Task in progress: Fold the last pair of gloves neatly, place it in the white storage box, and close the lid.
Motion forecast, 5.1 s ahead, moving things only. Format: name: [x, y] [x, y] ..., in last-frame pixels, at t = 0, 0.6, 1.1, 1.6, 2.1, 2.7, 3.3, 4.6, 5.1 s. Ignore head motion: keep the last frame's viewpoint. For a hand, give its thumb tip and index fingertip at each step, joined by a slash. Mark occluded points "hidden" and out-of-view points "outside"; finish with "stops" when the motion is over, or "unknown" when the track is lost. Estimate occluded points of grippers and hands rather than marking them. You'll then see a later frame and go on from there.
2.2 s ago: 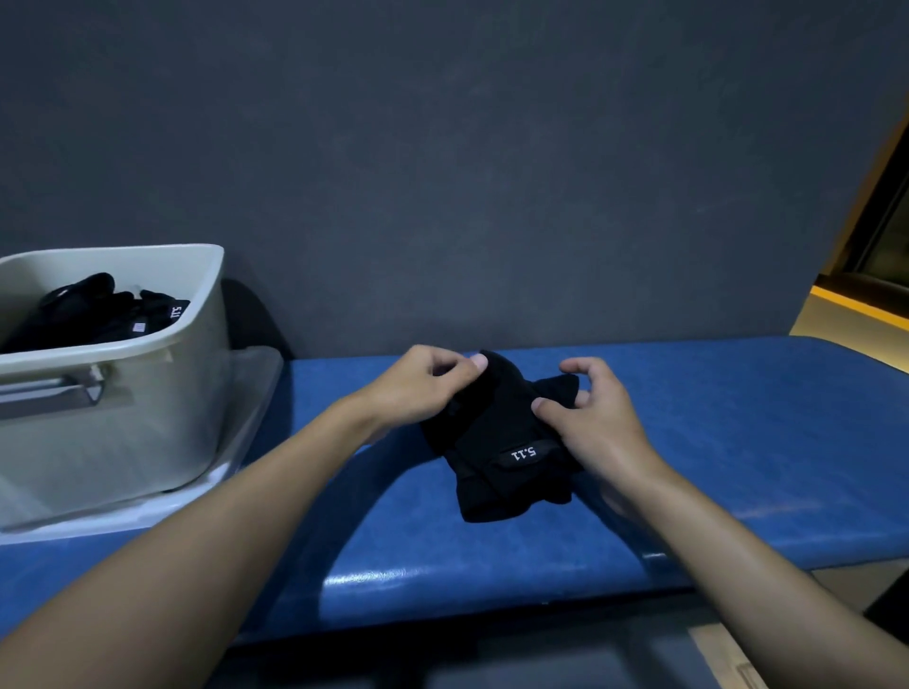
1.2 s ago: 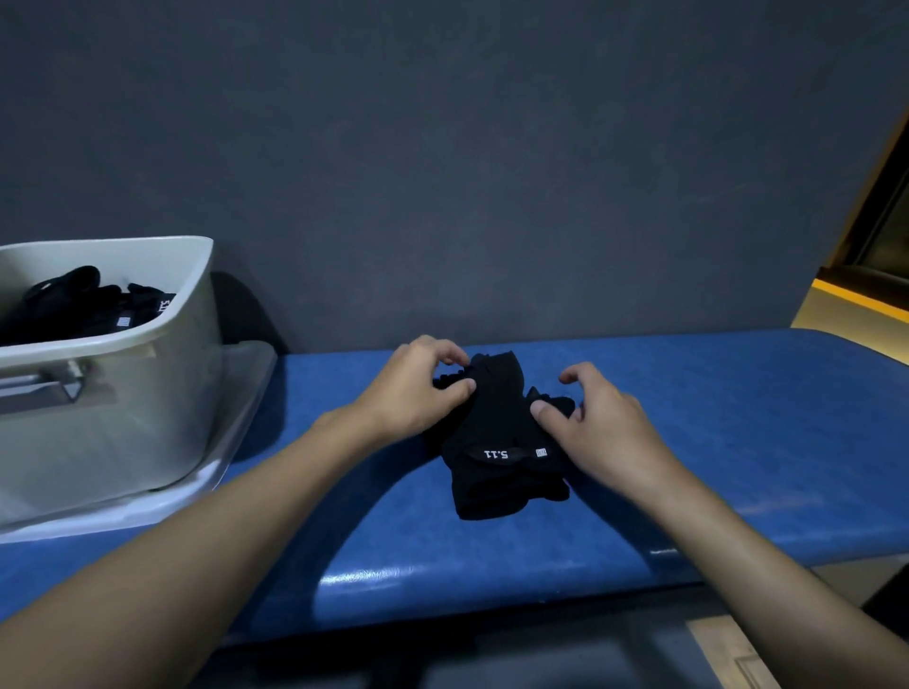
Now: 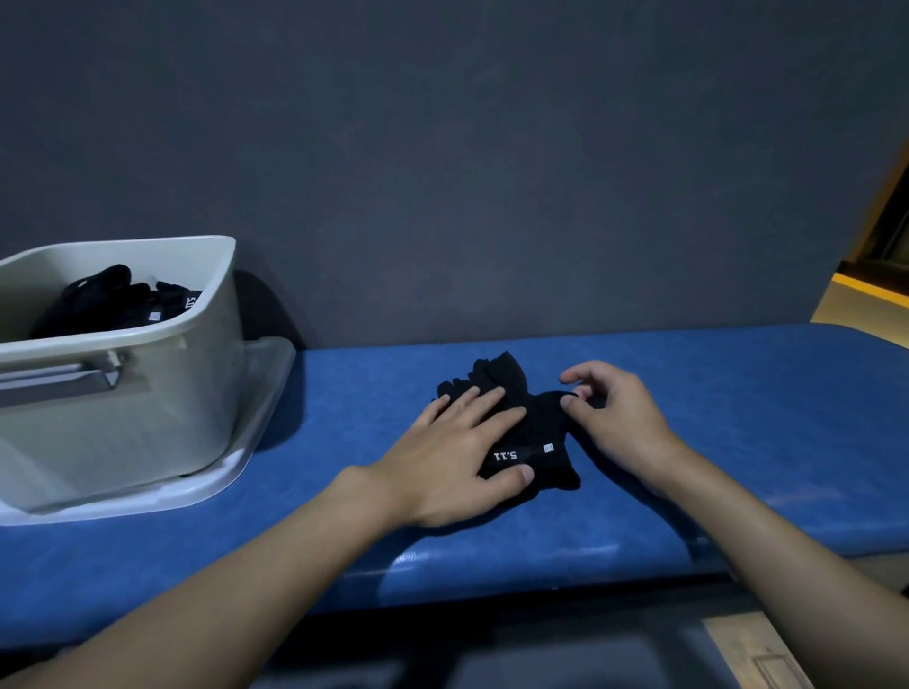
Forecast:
pair of black gloves: [517, 425] [502, 419] [500, 419] [506, 427] [506, 436] [511, 440] [513, 448] [488, 437] [453, 391]
left hand: [526, 467]/[522, 401] [524, 487]/[520, 411] [521, 497]/[520, 426] [519, 505]/[522, 442] [512, 483]/[509, 465] [522, 533]/[522, 473] [483, 450]/[490, 447] [480, 433]/[464, 404] [450, 375]/[415, 366]
right hand: [566, 397]/[560, 386] [535, 418]/[512, 401] [550, 409]/[529, 396] [555, 473]/[532, 445] [558, 470]/[537, 450] [563, 507]/[540, 467] [549, 501]/[522, 438] [489, 432]/[505, 419] [466, 389]/[484, 368]

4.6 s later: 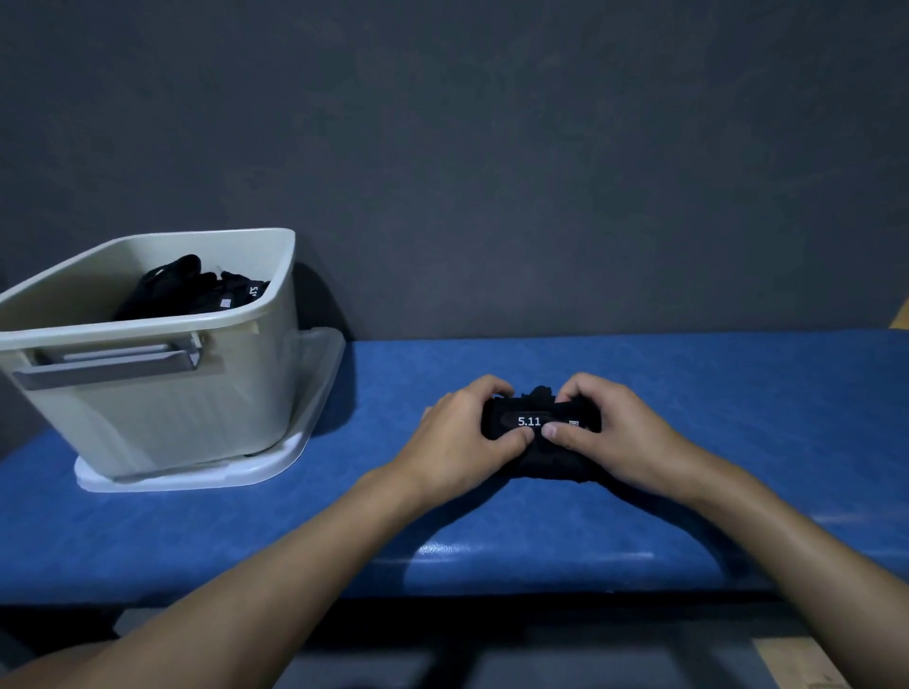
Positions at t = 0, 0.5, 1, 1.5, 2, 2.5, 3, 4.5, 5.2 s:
pair of black gloves: [540, 433] [516, 386] [337, 211] [246, 236] [269, 278] [280, 296] [278, 295] [459, 280] [459, 280]
white storage box: [162, 352] [162, 352] [162, 352] [162, 352] [162, 352] [162, 352] [162, 352] [479, 363] [516, 372]
left hand: [533, 429]/[516, 399] [510, 368]/[472, 359] [276, 151]/[217, 153] [174, 186]/[117, 151] [227, 249]/[205, 232] [239, 269]/[242, 268] [233, 268]/[238, 261] [440, 213]/[454, 272] [512, 367]/[485, 321]
right hand: [541, 428]/[558, 416] [524, 383]/[543, 363] [382, 213]/[430, 174] [221, 186]/[279, 135] [207, 242]/[238, 246] [252, 265]/[260, 245] [253, 268]/[259, 244] [593, 261]/[610, 226] [616, 303]/[662, 264]

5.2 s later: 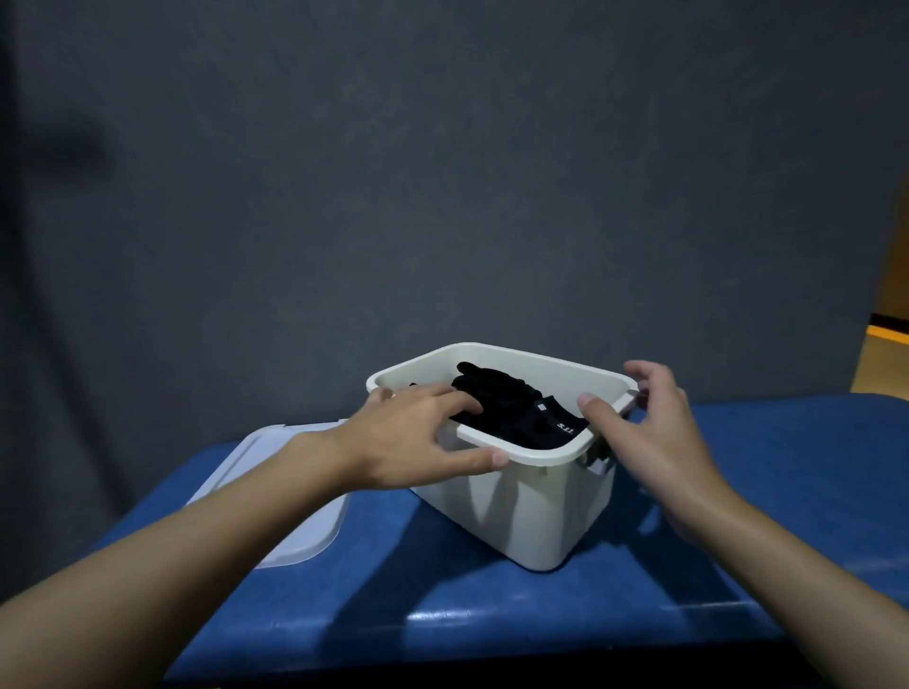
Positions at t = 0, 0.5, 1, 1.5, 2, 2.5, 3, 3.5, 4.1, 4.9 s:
white storage box: [508, 455] [501, 444] [501, 429] [492, 420] stops
white box lid: [277, 490] [277, 490] [277, 490] [277, 490] [252, 492] [235, 483] [261, 361] [464, 359] [499, 364] [497, 367]
left hand: [504, 452]/[485, 414] [480, 423]/[470, 404] [473, 413]/[478, 398] [403, 412]/[406, 379] [350, 515]/[308, 519] [278, 509]/[261, 524] [264, 420]/[257, 416] [423, 398]/[426, 391] [502, 384]/[502, 364] [513, 412]/[514, 372]
right hand: [580, 397]/[614, 364] [547, 413]/[588, 365] [551, 412]/[577, 361] [525, 403]/[541, 353] [410, 433]/[411, 383] [412, 436]/[411, 389] [412, 408]/[420, 357] [590, 345]/[591, 386] [615, 354]/[612, 351] [590, 374]/[626, 356]

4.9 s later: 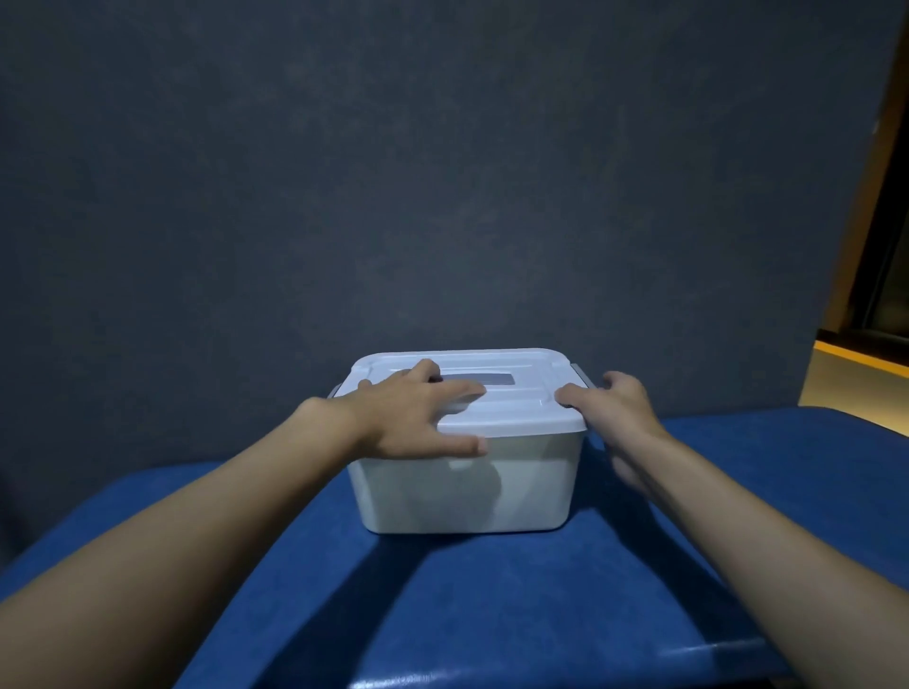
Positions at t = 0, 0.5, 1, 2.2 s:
left hand: [480, 440]/[481, 392] [487, 413]/[484, 398] [353, 391]/[355, 386] [361, 404]/[325, 383]
right hand: [561, 394]/[597, 374] [571, 392]/[590, 390] [424, 393]/[435, 376] [386, 404]/[397, 379]

